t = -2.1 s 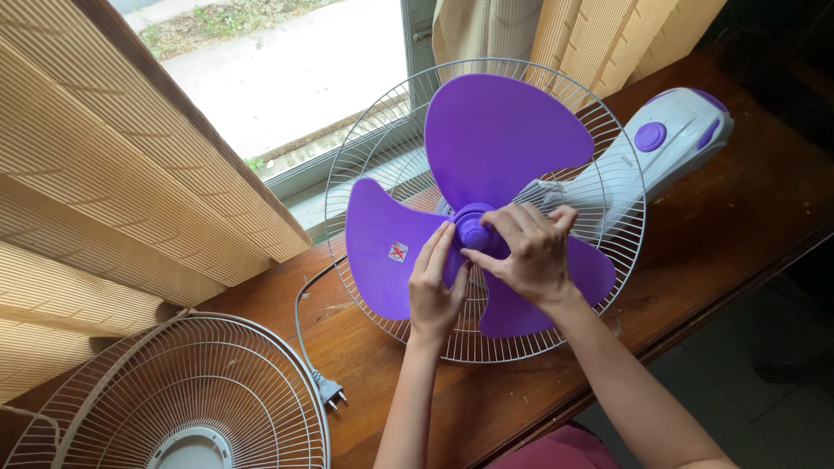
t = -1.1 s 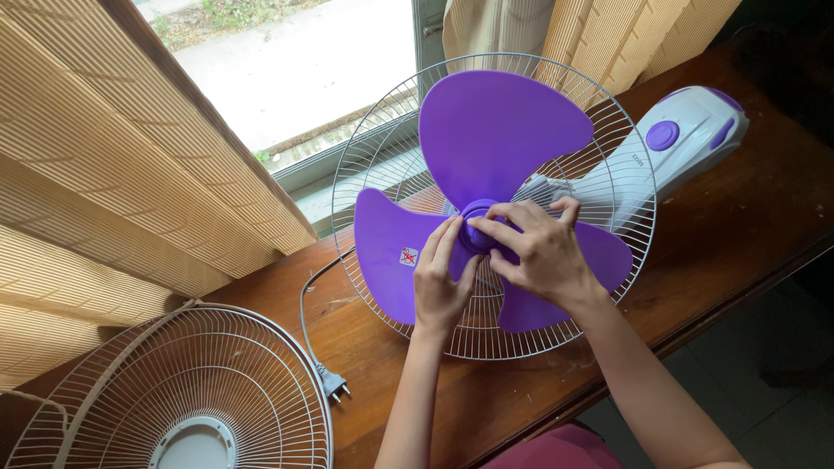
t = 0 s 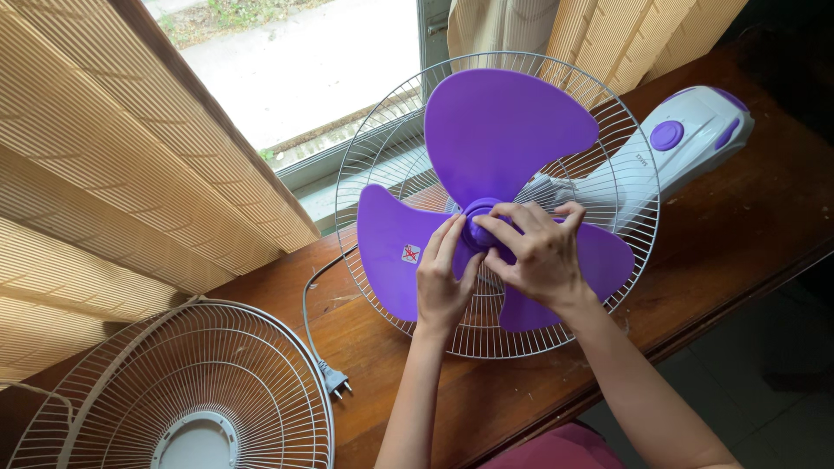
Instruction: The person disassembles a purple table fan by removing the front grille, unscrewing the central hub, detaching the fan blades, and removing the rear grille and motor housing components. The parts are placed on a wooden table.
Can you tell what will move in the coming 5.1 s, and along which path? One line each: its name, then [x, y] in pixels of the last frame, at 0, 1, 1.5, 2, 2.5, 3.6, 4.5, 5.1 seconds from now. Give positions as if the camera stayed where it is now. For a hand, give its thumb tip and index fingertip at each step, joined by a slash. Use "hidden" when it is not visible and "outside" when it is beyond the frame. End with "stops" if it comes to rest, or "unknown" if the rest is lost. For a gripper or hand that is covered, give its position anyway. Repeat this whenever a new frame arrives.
right hand: [485, 250]/[483, 222] [474, 242]/[501, 226] [487, 252]/[483, 223] [484, 253]/[475, 225] [481, 251]/[490, 216] [477, 245]/[499, 227] [472, 250]/[511, 240] [491, 255]/[510, 240]

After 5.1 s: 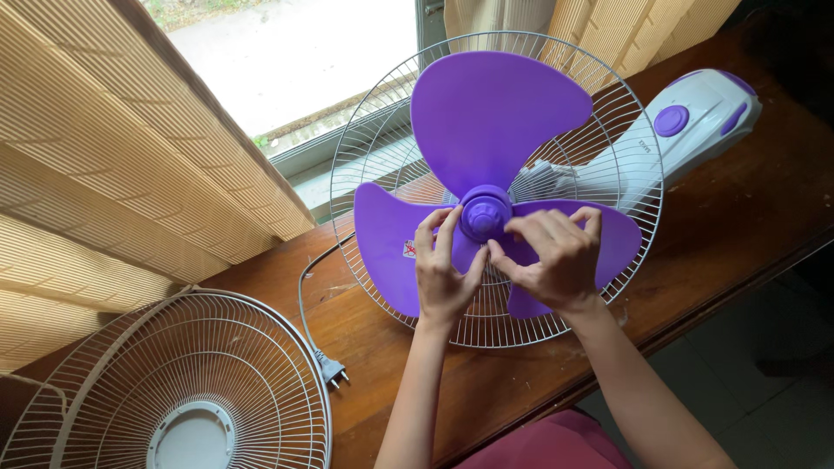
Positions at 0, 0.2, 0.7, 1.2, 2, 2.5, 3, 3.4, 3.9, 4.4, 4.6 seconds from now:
purple blade cap: [483, 218] [481, 217] [484, 217] [484, 220] [427, 271] [337, 357] [263, 449] [267, 452] [266, 454] outside outside
purple three-blade fan propeller: [485, 210] [482, 210] [485, 209] [484, 211] [461, 224] stops
left hand: [482, 247]/[458, 207] [483, 245]/[459, 208] [483, 245]/[460, 207] [479, 244]/[465, 206] [419, 312]/[403, 281] [314, 410]/[302, 392] outside outside outside [354, 393]/[336, 374] [419, 312]/[404, 288]
right hand: [490, 243]/[510, 228] [490, 243]/[490, 204] [496, 230]/[521, 231] [482, 242]/[494, 203] [443, 301]/[437, 291] [351, 393]/[338, 382] outside outside outside/[262, 464] [378, 377]/[378, 359] [461, 305]/[463, 287]

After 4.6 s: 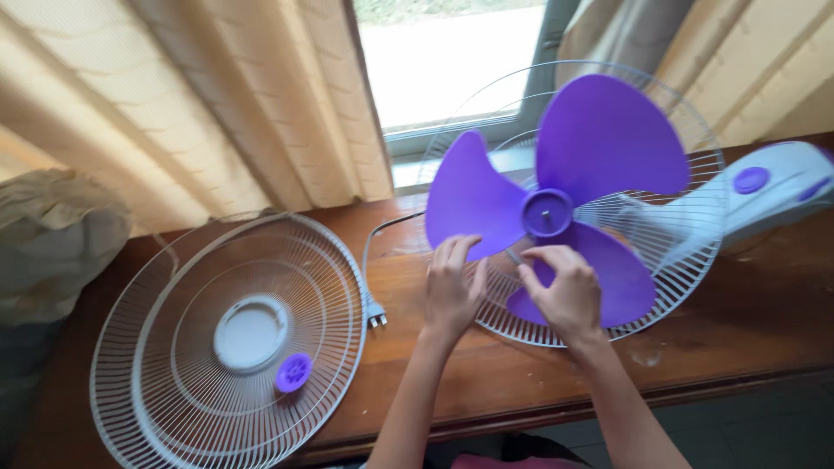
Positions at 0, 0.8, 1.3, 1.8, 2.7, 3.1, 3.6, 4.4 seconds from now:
purple three-blade fan propeller: [546, 214] [563, 207] [565, 200] [561, 195] [561, 200] stops
left hand: [484, 261]/[476, 238] [541, 214]/[528, 212] [535, 233]/[513, 226] [557, 199]/[539, 183] [562, 208]/[539, 187] [560, 203]/[544, 182] stops
right hand: [523, 267]/[528, 253] [587, 206]/[596, 174] [571, 219]/[597, 202] [562, 206]/[595, 197] [557, 209]/[587, 201] [553, 206]/[592, 198] [556, 205]/[589, 200] [550, 211]/[591, 195]

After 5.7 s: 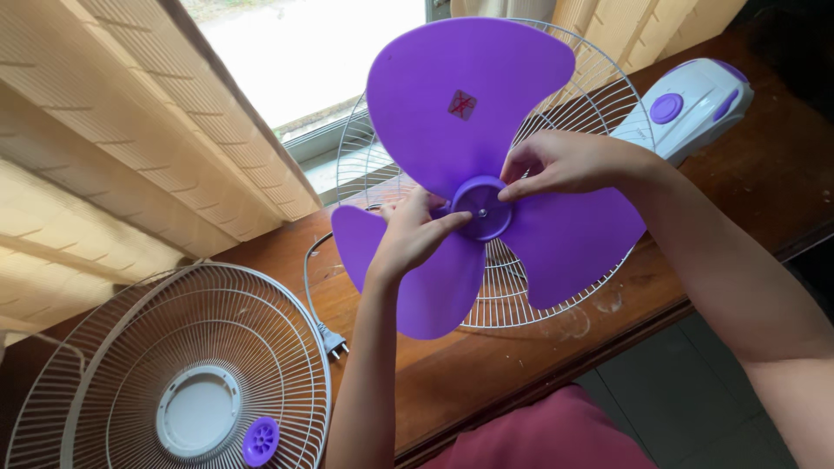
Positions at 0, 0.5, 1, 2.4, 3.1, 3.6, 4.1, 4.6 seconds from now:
purple three-blade fan propeller: [481, 208] [382, 231] [253, 299] [186, 403] [183, 413] stops
left hand: [465, 220]/[450, 198] [363, 250]/[349, 238] [135, 462]/outside outside outside [414, 293]/[392, 264] [467, 228]/[441, 150] [420, 190]/[358, 108]
right hand: [507, 199]/[507, 190] [470, 185]/[456, 184] [311, 253]/[306, 251] [194, 352]/[189, 332] [275, 350]/[262, 322] [459, 248]/[460, 221] [504, 230]/[519, 186] [465, 219]/[477, 162]

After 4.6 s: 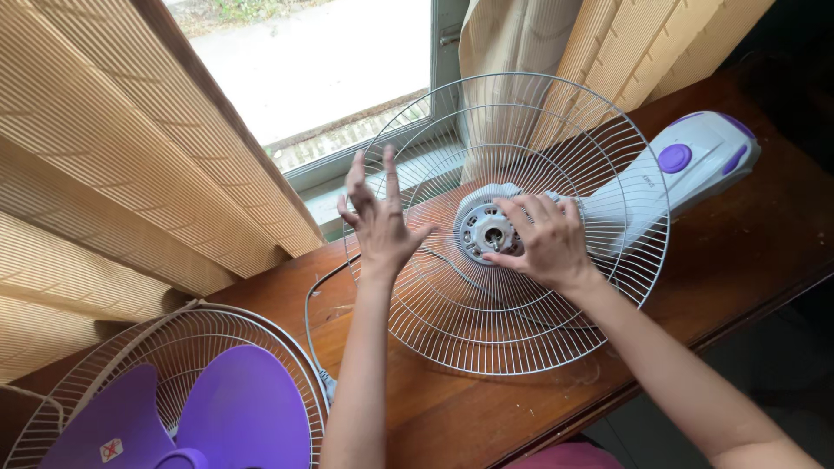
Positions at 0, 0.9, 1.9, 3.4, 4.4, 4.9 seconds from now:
left hand: [439, 230]/[380, 151] [475, 276]/[461, 190] [470, 272]/[460, 191] [493, 252]/[472, 218] [499, 252]/[475, 229] [480, 251]/[477, 214]
right hand: [486, 262]/[500, 205] [479, 245]/[500, 211] [487, 248]/[482, 217] [493, 254]/[495, 213] [496, 251]/[494, 213] [482, 253]/[515, 221]

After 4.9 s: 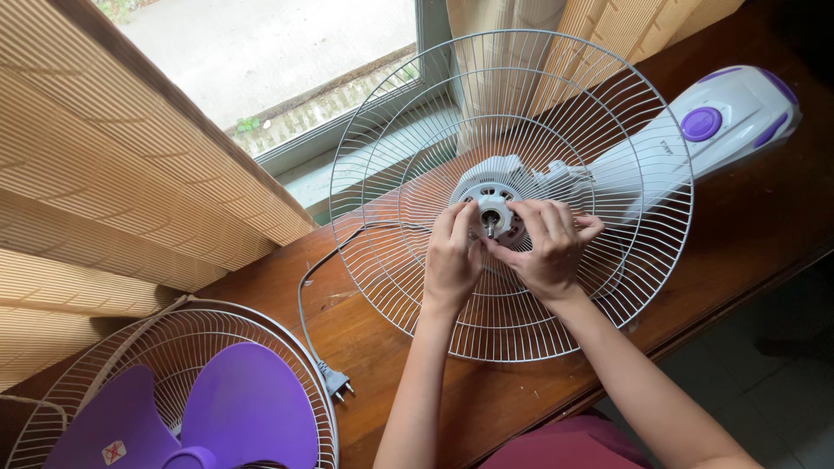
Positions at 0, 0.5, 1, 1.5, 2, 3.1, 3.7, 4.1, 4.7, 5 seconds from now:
left hand: [477, 238]/[472, 200] [493, 238]/[465, 222] [475, 239]/[473, 196] [466, 246]/[464, 210] [483, 255]/[475, 236] [480, 257]/[480, 244] [470, 247]/[465, 221] [475, 257]/[473, 237] [473, 244]/[469, 203] [475, 245]/[468, 212]
right hand: [479, 241]/[513, 205] [500, 236]/[492, 201] [477, 237]/[516, 204] [471, 240]/[509, 209] [499, 224]/[484, 195] [495, 229]/[478, 194] [479, 243]/[495, 203] [490, 237]/[476, 195] [471, 244]/[503, 200] [476, 242]/[493, 196]

